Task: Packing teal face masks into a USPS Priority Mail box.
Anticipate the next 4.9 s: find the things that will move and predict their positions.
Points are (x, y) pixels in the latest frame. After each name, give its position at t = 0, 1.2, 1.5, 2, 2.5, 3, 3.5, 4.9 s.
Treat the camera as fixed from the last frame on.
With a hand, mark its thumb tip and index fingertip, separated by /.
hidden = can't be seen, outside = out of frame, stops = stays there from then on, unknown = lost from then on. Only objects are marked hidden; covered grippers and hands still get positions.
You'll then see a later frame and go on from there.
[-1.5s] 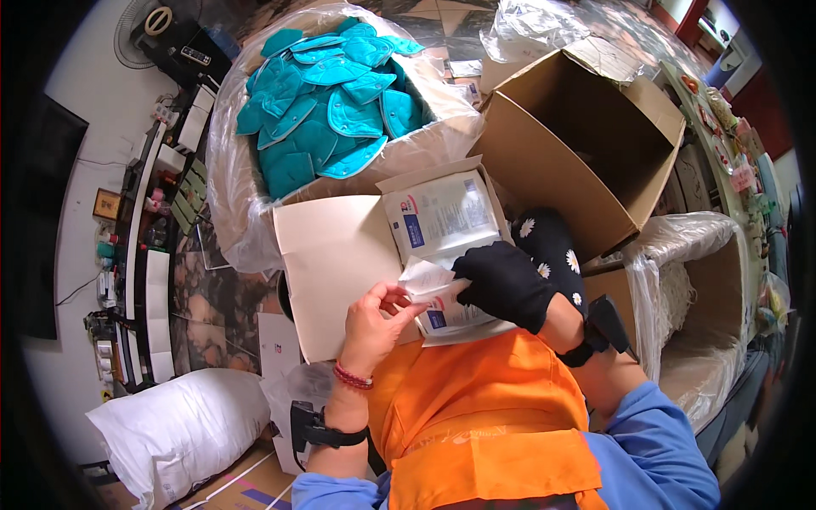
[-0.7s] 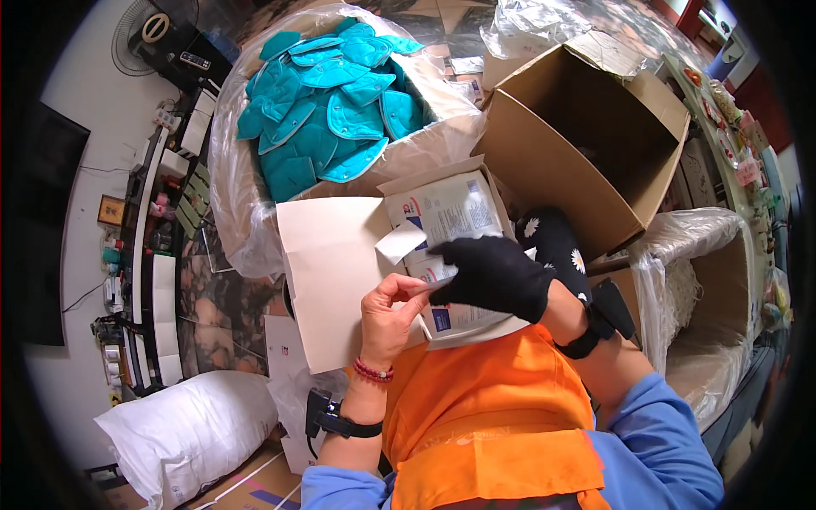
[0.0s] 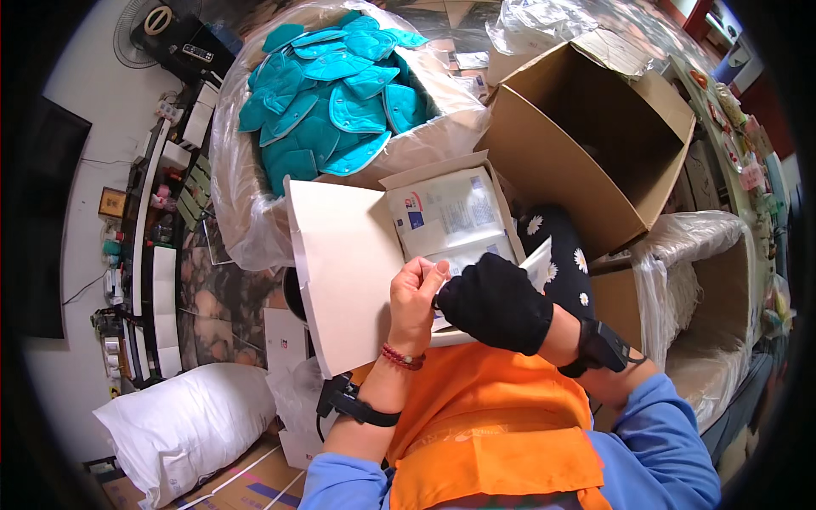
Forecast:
white printed mask wrapper: (491, 278) (497, 284) (504, 291) (496, 288) (490, 279) (502, 281) (492, 289) (543, 227)
left hand: (442, 262)/(437, 280) (476, 283)/(477, 266) (482, 298)/(485, 272) (472, 293)/(472, 267) (482, 294)/(459, 249) (470, 293)/(466, 263) (490, 307)/(489, 256) (413, 273)/(415, 264)
right hand: (455, 306)/(461, 305) (485, 253)/(509, 255) (469, 251)/(503, 253) (488, 267)/(504, 245) (535, 255)/(516, 236) (544, 260)/(543, 239) (538, 265)/(526, 245) (614, 227)/(605, 204)

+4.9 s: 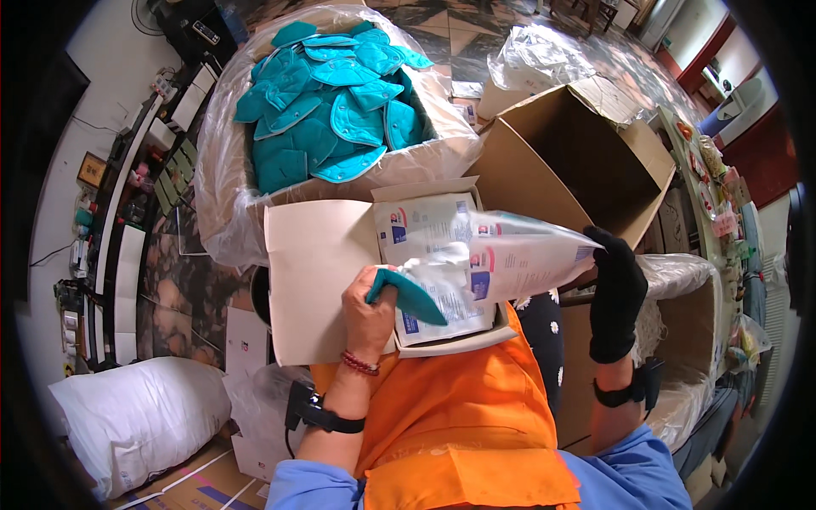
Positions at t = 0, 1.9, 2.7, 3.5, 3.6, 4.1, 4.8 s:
white printed mask wrapper: (525, 255) (585, 225) hidden hidden hidden hidden hidden
white printed mask wrapper: hidden hidden hidden (413, 255) (411, 258) (408, 259) (436, 274)
teal folded face mask: (408, 295) (417, 283) (449, 322) (429, 320) stops
left hand: (393, 288)/(395, 279) (417, 277)/(410, 253) (437, 323)/(436, 305) (395, 269)/(380, 251) (394, 269)/(376, 252) (393, 278)/(378, 264) (418, 268)/(402, 265)
right hand: (592, 260)/(586, 238) (629, 240)/(624, 238) (428, 233)/(422, 203) (439, 275)/(435, 244) (436, 278)/(430, 245) (432, 290)/(422, 253) (452, 263)/(452, 253)

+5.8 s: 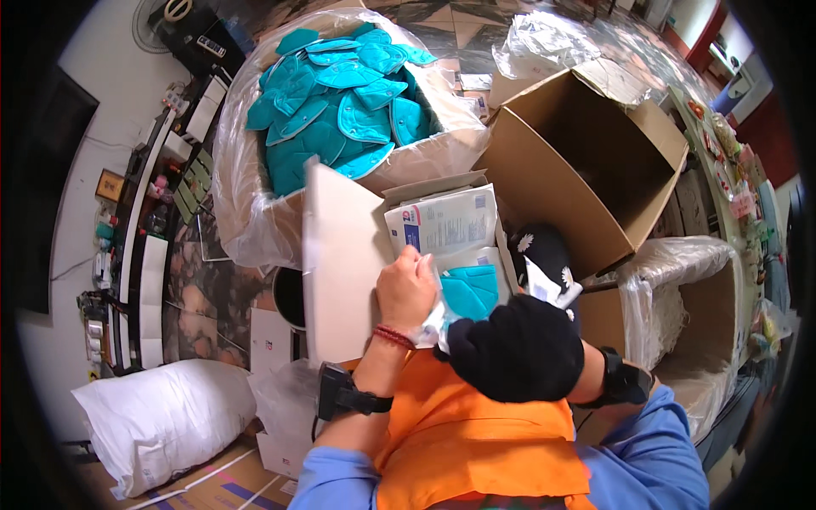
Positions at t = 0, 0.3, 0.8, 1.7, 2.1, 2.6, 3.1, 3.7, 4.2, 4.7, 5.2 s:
white printed mask wrapper: (440, 319) (462, 302) (466, 299) (451, 247) (479, 221) (520, 198) (498, 209) (511, 204) (612, 158) hidden hidden
white printed mask wrapper: hidden hidden hidden (469, 280) (489, 274) (521, 252) (500, 264) (486, 270) (486, 275) (467, 299) (449, 300)
left hand: (427, 255)/(418, 266) (429, 261)/(414, 256) (439, 278)/(448, 276) (450, 288)/(447, 264) (453, 279)/(444, 256) (453, 265)/(447, 251) (449, 266)/(442, 264) (430, 266)/(427, 274) (443, 273)/(439, 271) (445, 264)/(442, 274) (431, 263)/(431, 280)
right hand: (465, 350)/(474, 345) (460, 277)/(472, 272) (448, 260)/(464, 257) (473, 222)/(490, 186) (529, 240)/(528, 234) (566, 224)/(557, 225) (541, 236)/(534, 235) (550, 224)/(540, 218) (567, 206)/(563, 186) (461, 272)/(463, 272) (466, 308)/(476, 309)

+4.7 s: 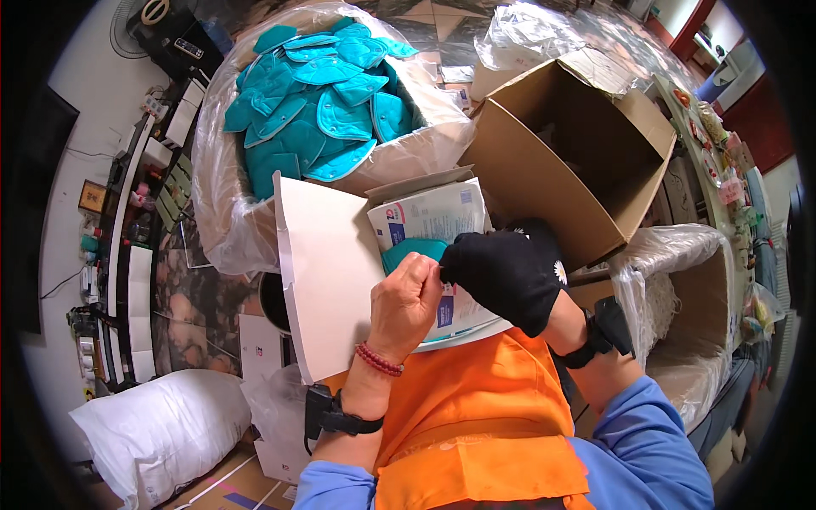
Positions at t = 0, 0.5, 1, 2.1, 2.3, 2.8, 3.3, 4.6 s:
white printed mask wrapper: (462, 300) (443, 301) (440, 308) (515, 288) (583, 217) (586, 178) hidden hidden
teal folded face mask: (446, 327) (446, 327) (446, 327) (446, 327) (446, 327) (446, 327) (446, 327) (445, 307)
teal folded face mask: (414, 252) (414, 252) (414, 252) (414, 252) (414, 252) (414, 252) hidden (508, 211)
teal folded face mask: hidden hidden hidden (420, 235) (383, 227) (371, 287) (436, 274) (474, 207)
left hand: (437, 264)/(434, 274) (421, 262)/(422, 279) (419, 272)/(411, 273) (379, 263)/(384, 250) (334, 249)/(342, 230) (359, 261)/(368, 252) (423, 259)/(416, 245) (423, 307)/(419, 254)
right hand: (454, 272)/(455, 271) (461, 309)/(471, 310) (485, 311)/(480, 305) (558, 289)/(556, 270) (613, 232)/(614, 221) (491, 283)/(496, 265) (466, 309)/(474, 277) (519, 225)/(523, 218)

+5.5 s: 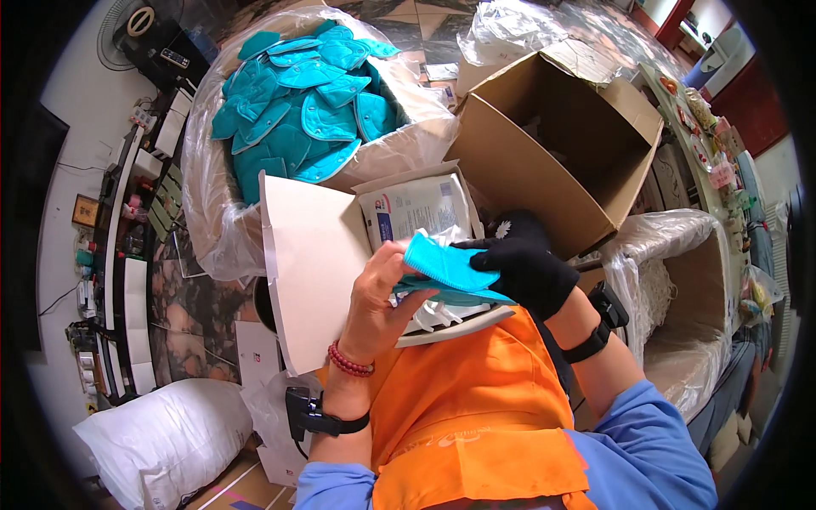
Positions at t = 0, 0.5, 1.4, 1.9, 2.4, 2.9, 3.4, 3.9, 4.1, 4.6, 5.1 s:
teal folded face mask: (453, 292) (430, 287) hidden hidden hidden hidden hidden hidden hidden hidden hidden
teal folded face mask: (453, 270) (448, 243) hidden hidden hidden hidden hidden hidden hidden hidden hidden
teal folded face mask: (446, 261) (439, 254) (459, 295) (481, 280) (482, 284) (477, 281) (512, 258) (515, 272) (510, 273) (500, 270) (503, 260)
left hand: (434, 295)/(427, 278) (418, 273)/(403, 256) (437, 261)/(431, 234) (455, 304)/(445, 259) (446, 318)/(441, 265) (433, 290)/(437, 259) (443, 271)/(430, 217) (450, 270)/(457, 243) (474, 289)/(472, 254) (469, 304)/(457, 275) (457, 312)/(456, 275)
right hand: (474, 255)/(452, 251) (495, 232)/(499, 198) (447, 283)/(449, 271) (475, 255)/(469, 260) (472, 260)/(473, 250) (477, 281)/(476, 248) (516, 254)/(502, 231) (517, 264)/(498, 239) (510, 266)/(490, 244) (506, 251)/(487, 244) (514, 238)/(492, 233)

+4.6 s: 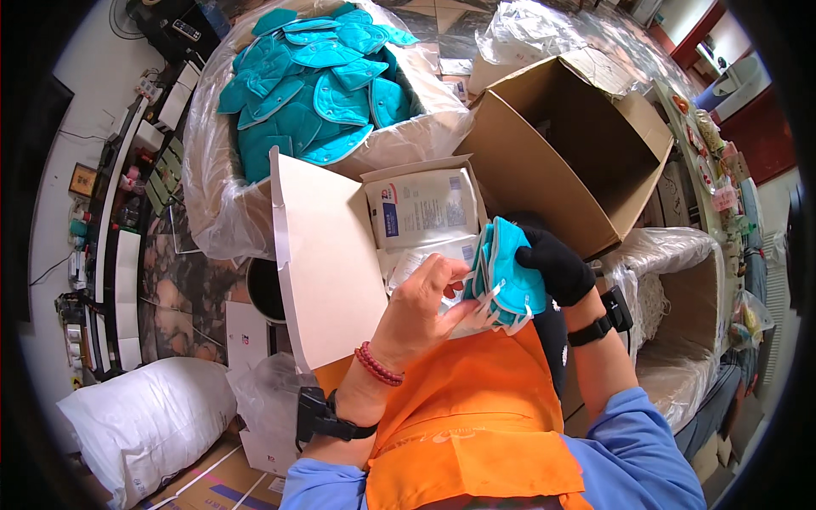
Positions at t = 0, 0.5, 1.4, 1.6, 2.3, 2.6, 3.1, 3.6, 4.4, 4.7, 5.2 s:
teal folded face mask: (507, 270) (510, 261) (508, 261) (512, 254) (499, 269) (500, 268) (496, 291) (489, 295) (482, 254) (501, 241) (572, 133)
left hand: (474, 303)/(465, 272) (460, 310)/(464, 272) (431, 309)/(437, 298) (444, 313)/(435, 257) (483, 313)/(466, 233) (462, 289)/(454, 245) (451, 261)/(455, 256) (442, 239)/(458, 229) (467, 254)/(458, 244) (475, 265)/(470, 244) (406, 226)/(401, 235)
right hand: (515, 252)/(494, 243) (524, 240)/(502, 232) (517, 238)/(505, 228) (524, 230)/(507, 222) (506, 245)/(490, 229) (504, 249)/(488, 222) (492, 272)/(471, 235) (481, 263)/(464, 232) (486, 235)/(480, 218) (496, 243)/(489, 228) (581, 133)/(565, 129)

